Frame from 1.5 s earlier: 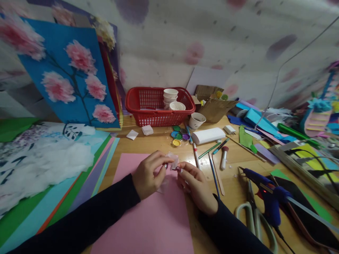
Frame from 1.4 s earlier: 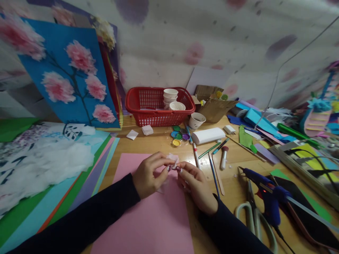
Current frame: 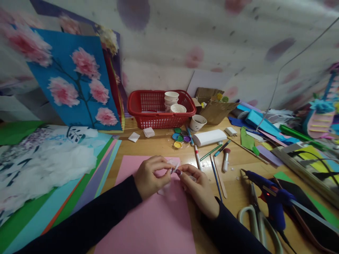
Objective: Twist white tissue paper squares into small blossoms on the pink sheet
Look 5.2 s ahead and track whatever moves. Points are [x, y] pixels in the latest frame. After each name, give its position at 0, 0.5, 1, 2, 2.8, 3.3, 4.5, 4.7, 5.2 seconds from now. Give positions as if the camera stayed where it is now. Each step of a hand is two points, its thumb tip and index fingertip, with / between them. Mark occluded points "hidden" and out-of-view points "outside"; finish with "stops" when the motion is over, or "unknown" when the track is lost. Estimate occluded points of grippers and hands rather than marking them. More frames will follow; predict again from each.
small stack of white tissue squares: [174, 168] [175, 168] [175, 170] [180, 173] [182, 190] [185, 184] [172, 184] [173, 182] [173, 177]
left hand: [171, 169]/[177, 169] [171, 169]/[178, 170] [162, 160]/[165, 161] [168, 191]/[164, 190] [173, 186]/[173, 182] [174, 177]/[168, 180] [180, 197]/[166, 180] [178, 197]/[168, 177] [172, 178]/[174, 180]
right hand: [177, 170]/[177, 173] [177, 169]/[176, 172] [179, 174]/[178, 176] [182, 166]/[177, 178] [186, 162]/[167, 164] [182, 164]/[173, 164] [172, 180]/[177, 193] [174, 181]/[178, 190] [176, 177]/[175, 187]

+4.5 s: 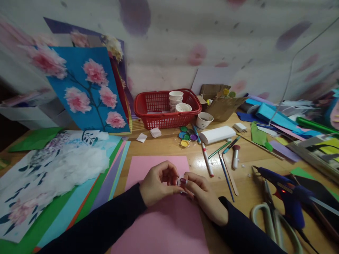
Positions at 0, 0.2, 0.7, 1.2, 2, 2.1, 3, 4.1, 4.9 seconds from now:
small stack of white tissue squares: [181, 181] [182, 180] [181, 175] [182, 174] [183, 175] [183, 175] [183, 173] [182, 171] [181, 171]
left hand: [190, 194]/[175, 178] [188, 194]/[177, 175] [181, 176]/[183, 178] [179, 178]/[184, 174] [180, 178]/[184, 176] [179, 178]/[181, 175] [166, 160]/[169, 157] [174, 175]/[184, 171] [180, 178]/[187, 170]
right hand: [180, 178]/[186, 190] [182, 178]/[187, 187] [184, 174]/[184, 185] [185, 174]/[186, 184] [185, 174]/[187, 186] [185, 175]/[186, 185] [189, 174]/[191, 184] [184, 173]/[182, 179] [184, 172]/[185, 179]

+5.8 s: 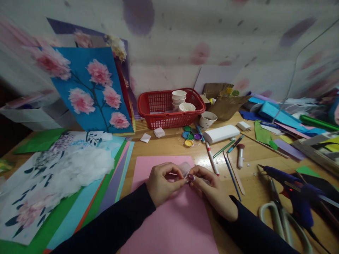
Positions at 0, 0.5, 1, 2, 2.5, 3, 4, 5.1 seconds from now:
small stack of white tissue squares: [189, 176] [190, 174] [188, 179] [219, 197] [211, 190] [196, 170] [201, 182] hidden
left hand: [187, 180]/[182, 180] [184, 172]/[182, 172] [170, 159]/[165, 150] [207, 196]/[219, 196] [204, 189]/[202, 183] [191, 172]/[190, 168] [191, 175]/[189, 176] [182, 168]/[176, 159]
right hand: [189, 174]/[189, 180] [191, 175]/[192, 180] [193, 175]/[198, 181] [220, 169]/[202, 180] [213, 170]/[192, 186] [207, 176]/[195, 166] [196, 190]/[200, 182] [196, 179]/[192, 175]

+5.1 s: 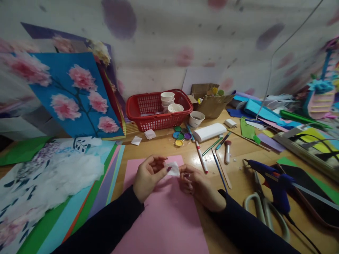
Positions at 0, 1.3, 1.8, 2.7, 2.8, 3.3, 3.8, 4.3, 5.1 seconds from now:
left hand: [170, 168]/[165, 160] [178, 184]/[171, 188] [174, 176]/[176, 172] [175, 176]/[178, 172] [174, 174]/[178, 173] [173, 171]/[174, 172] [173, 175]/[176, 175] stops
right hand: [184, 178]/[180, 174] [177, 182]/[177, 185] [181, 175]/[176, 177] stops

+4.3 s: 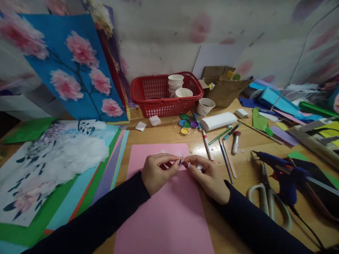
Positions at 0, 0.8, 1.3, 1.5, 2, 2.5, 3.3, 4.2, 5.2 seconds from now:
thin white tissue square: hidden hidden hidden hidden hidden hidden [167, 155] [161, 146] [161, 146]
left hand: [179, 162]/[183, 161] [180, 162]/[184, 162] [171, 149]/[170, 150] [169, 145]/[165, 147] [176, 161]/[181, 158] [172, 161]/[179, 160] [162, 150]/[167, 144] [182, 165]/[179, 168] [178, 163]/[184, 159]
right hand: [185, 163]/[182, 164] [185, 162]/[182, 164] [186, 162]/[184, 165] [186, 162]/[184, 166] [185, 163]/[181, 166] [187, 161]/[186, 167] [187, 158]/[190, 166] [185, 165]/[183, 168] [186, 163]/[181, 163]

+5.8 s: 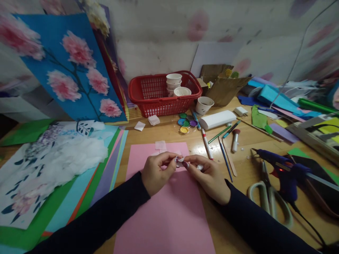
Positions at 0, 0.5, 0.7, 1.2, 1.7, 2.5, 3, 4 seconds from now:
small stack of white tissue squares: [200, 167] [200, 166] [199, 166] [199, 165] [204, 159] [200, 169] [198, 166] [204, 166]
left hand: [177, 161]/[183, 159] [179, 164]/[184, 161] [175, 159]/[178, 160] [164, 145]/[161, 145] [175, 155]/[164, 160] [186, 167]/[177, 169] [182, 163]/[177, 162] [183, 165]/[176, 166]
right hand: [185, 162]/[181, 162] [184, 161]/[182, 165] [184, 162]/[184, 166] [185, 162]/[186, 167] [190, 152]/[194, 152] [186, 164]/[186, 170] [185, 163]/[183, 158] [189, 164]/[196, 168]

